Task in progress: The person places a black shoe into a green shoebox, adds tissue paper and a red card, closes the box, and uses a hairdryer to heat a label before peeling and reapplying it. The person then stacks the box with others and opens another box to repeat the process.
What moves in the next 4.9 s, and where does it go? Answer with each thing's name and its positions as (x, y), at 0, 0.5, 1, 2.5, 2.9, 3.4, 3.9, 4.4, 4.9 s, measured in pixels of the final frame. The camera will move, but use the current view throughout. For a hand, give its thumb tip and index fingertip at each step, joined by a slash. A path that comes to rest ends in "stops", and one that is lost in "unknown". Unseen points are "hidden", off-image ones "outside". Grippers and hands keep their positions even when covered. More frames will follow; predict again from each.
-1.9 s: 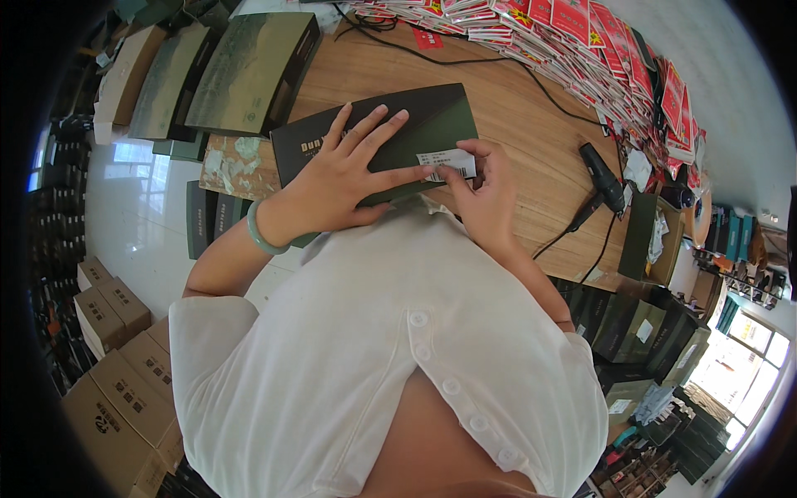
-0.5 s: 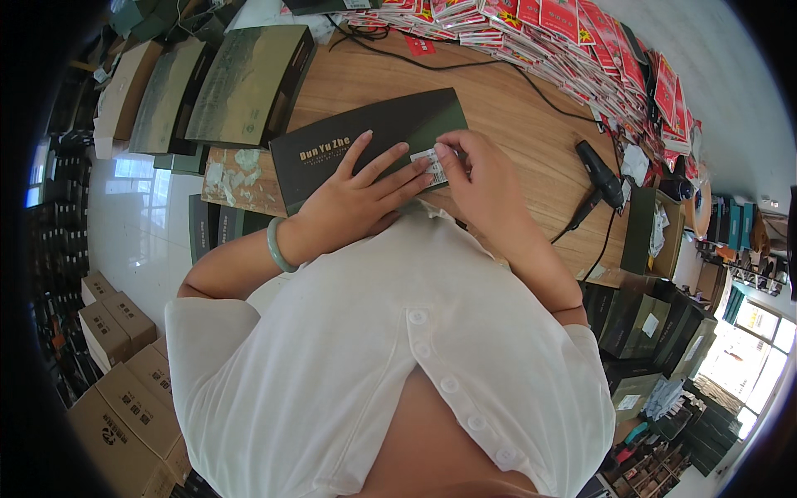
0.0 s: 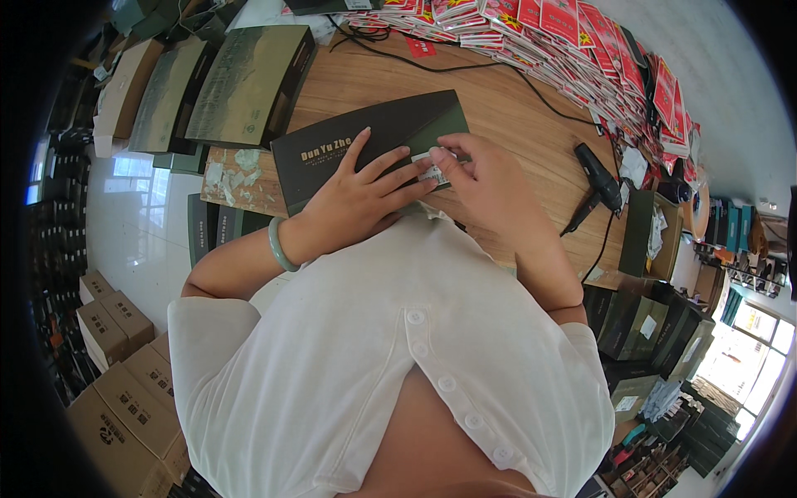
left hand: (399, 213)/(432, 183) (398, 212)/(433, 179) (391, 212)/(412, 183) (384, 197)/(373, 177) (393, 204)/(413, 158) (397, 206)/(418, 158) (396, 206)/(418, 156) (396, 206)/(428, 180) (393, 207)/(425, 194)
right hand: (437, 155)/(445, 147) (438, 181)/(470, 116) (404, 230)/(417, 169) (391, 135)/(423, 71) (445, 117)/(456, 95) (452, 130)/(451, 105) (447, 140)/(451, 108) (450, 168)/(457, 125) (430, 180)/(464, 123)

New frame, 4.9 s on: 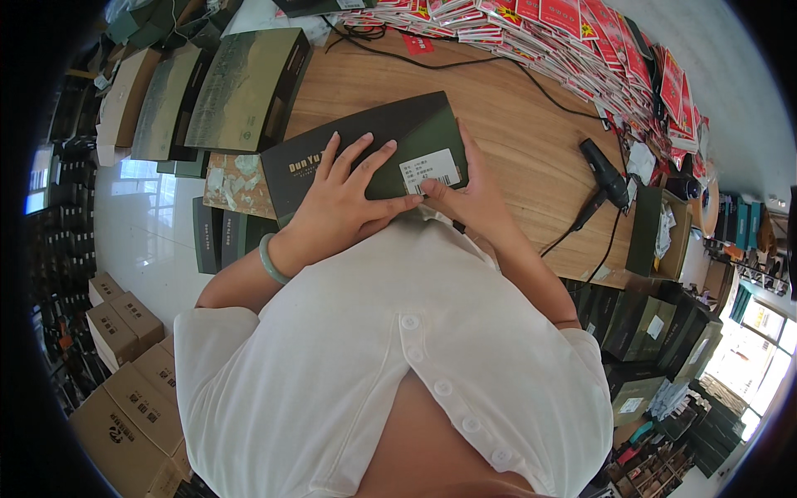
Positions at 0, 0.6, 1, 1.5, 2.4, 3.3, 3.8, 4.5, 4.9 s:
green shoebox: (365, 156) (364, 155) (363, 154) (362, 154) (364, 156) (386, 224) (393, 234) (366, 145) (382, 153)
white barcode label: (430, 172) (428, 172) (429, 172) (425, 172) (427, 171) (449, 236) (462, 265) hidden hidden
left hand: (384, 214)/(415, 201) (387, 212)/(415, 180) (388, 210)/(404, 162) (388, 211)/(403, 161) (386, 211)/(417, 194) (283, 231)/(309, 213) (315, 258)/(331, 240) (311, 184)/(316, 174) (236, 193)/(220, 204)
right hand: (421, 185)/(457, 123) (450, 158)/(455, 126) (442, 146)/(448, 128) (421, 151)/(448, 124) (438, 179)/(451, 128) (482, 178)/(438, 181) (479, 173)/(436, 194) (469, 163)/(434, 167) (438, 175)/(425, 178)

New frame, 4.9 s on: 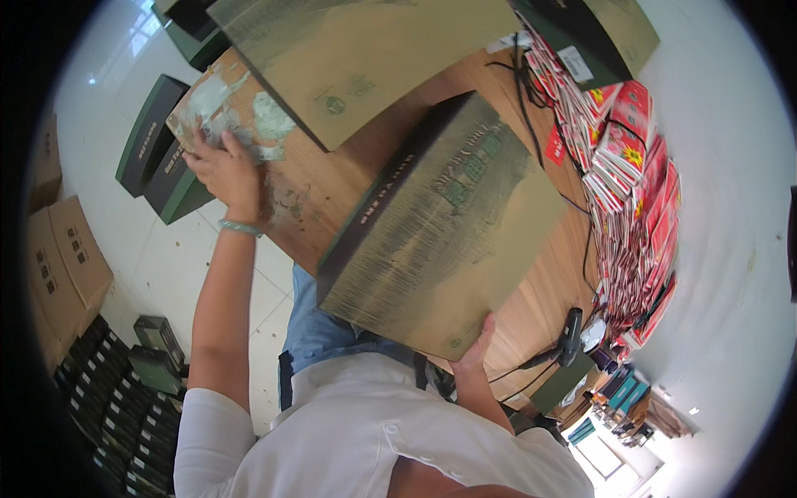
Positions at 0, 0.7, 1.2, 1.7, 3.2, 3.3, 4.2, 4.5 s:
green shoebox: (442, 230) (486, 221) (490, 221) (496, 223) (403, 254) (404, 265) hidden hidden
left hand: (227, 131)/(195, 129) (239, 129)/(204, 127) (242, 131)/(207, 129) (254, 138)/(219, 130) (332, 308)/(314, 260) (333, 311)/(316, 259) unknown
right hand: (493, 316)/(467, 294) (510, 307)/(485, 287) (502, 311)/(498, 298) (495, 291)/(486, 286) (490, 250)/(525, 242) (485, 265)/(521, 258) (624, 319)/(662, 261) (469, 273)/(499, 250)

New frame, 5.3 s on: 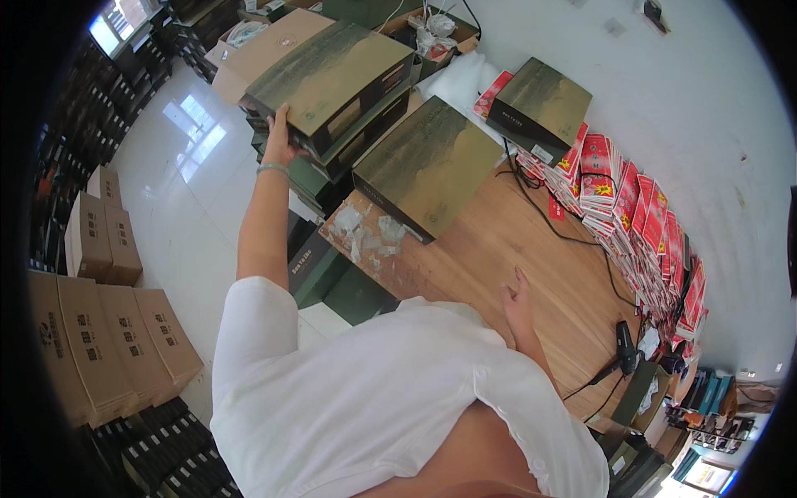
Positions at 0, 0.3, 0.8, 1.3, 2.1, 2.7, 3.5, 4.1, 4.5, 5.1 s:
left hand: (289, 104)/(274, 117) (314, 123)/(290, 122) (539, 306)/(575, 281) (531, 334)/(561, 308) (497, 323)/(528, 285) (501, 326)/(531, 292) (512, 316)/(539, 284) (509, 317)/(542, 279) (515, 319)/(543, 280) (582, 386)/(602, 353)
right hand: (500, 286)/(514, 270) (497, 283)/(509, 265) (555, 379)/(563, 351) (572, 405)/(566, 379) (547, 427)/(536, 388) (543, 430)/(534, 395) (550, 449)/(544, 415) (555, 438)/(549, 401) (580, 426)/(590, 410) (616, 440)/(634, 422)

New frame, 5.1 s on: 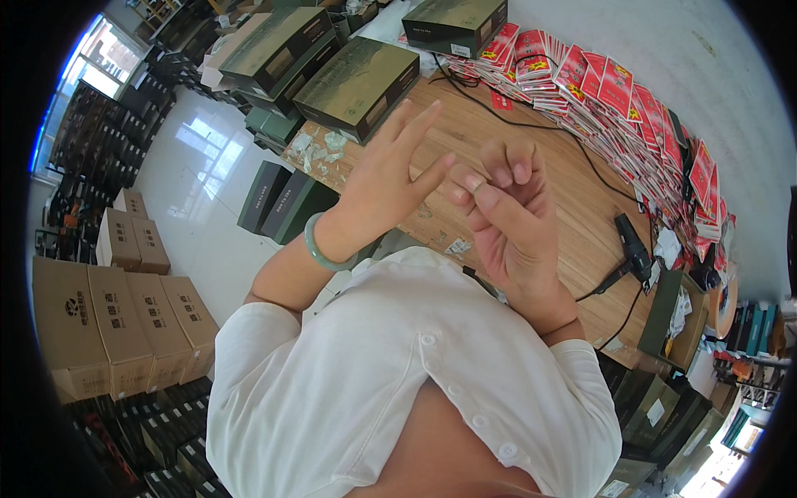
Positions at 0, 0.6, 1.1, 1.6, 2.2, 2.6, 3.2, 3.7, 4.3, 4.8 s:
green shoebox: (299, 205) (299, 205) (299, 205) (299, 205) (286, 196) (292, 198) (293, 232) (300, 269) (428, 232) (450, 189)
left hand: (449, 167)/(438, 105) (451, 181)/(436, 121) (367, 222)/(346, 196) (301, 256)/(292, 252) (305, 232)/(287, 205) (305, 234)/(286, 206) (300, 266)/(287, 235) (277, 287)/(287, 244) (368, 256)/(381, 226) (394, 226)/(408, 221)
right hand: (478, 195)/(523, 174) (519, 192)/(550, 173) (472, 193)/(477, 170) (444, 244)/(453, 235) (504, 410)/(513, 407) (483, 419)/(490, 414) (427, 428)/(433, 426) (462, 372)/(463, 371) (496, 328)/(495, 323) (505, 291)/(507, 289)

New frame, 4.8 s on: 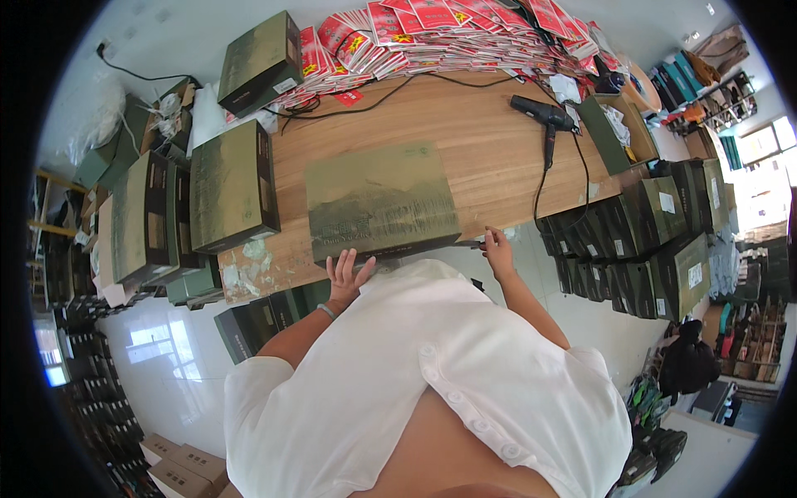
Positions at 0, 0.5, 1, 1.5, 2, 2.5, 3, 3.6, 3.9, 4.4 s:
green shoebox: (380, 202) (392, 177) (390, 158) (390, 158) (357, 175) (342, 170) (351, 162) (337, 140) (330, 152) (324, 160)
left hand: (362, 269)/(371, 256) (386, 219)/(387, 195) (357, 215)/(360, 193) (279, 241)/(267, 238) (289, 241)/(292, 236) (291, 222)/(293, 217) (276, 214)/(295, 210) (310, 240)/(302, 219) (308, 249)/(297, 228) (295, 255)/(287, 247)
right hand: (486, 231)/(485, 229) (507, 212)/(513, 203) (526, 160)/(539, 142) (484, 160)/(486, 150) (431, 189)/(418, 208) (427, 175)/(417, 190) (460, 167)/(450, 180) (350, 114)/(369, 90) (342, 150)/(353, 133) (352, 164)/(358, 148)

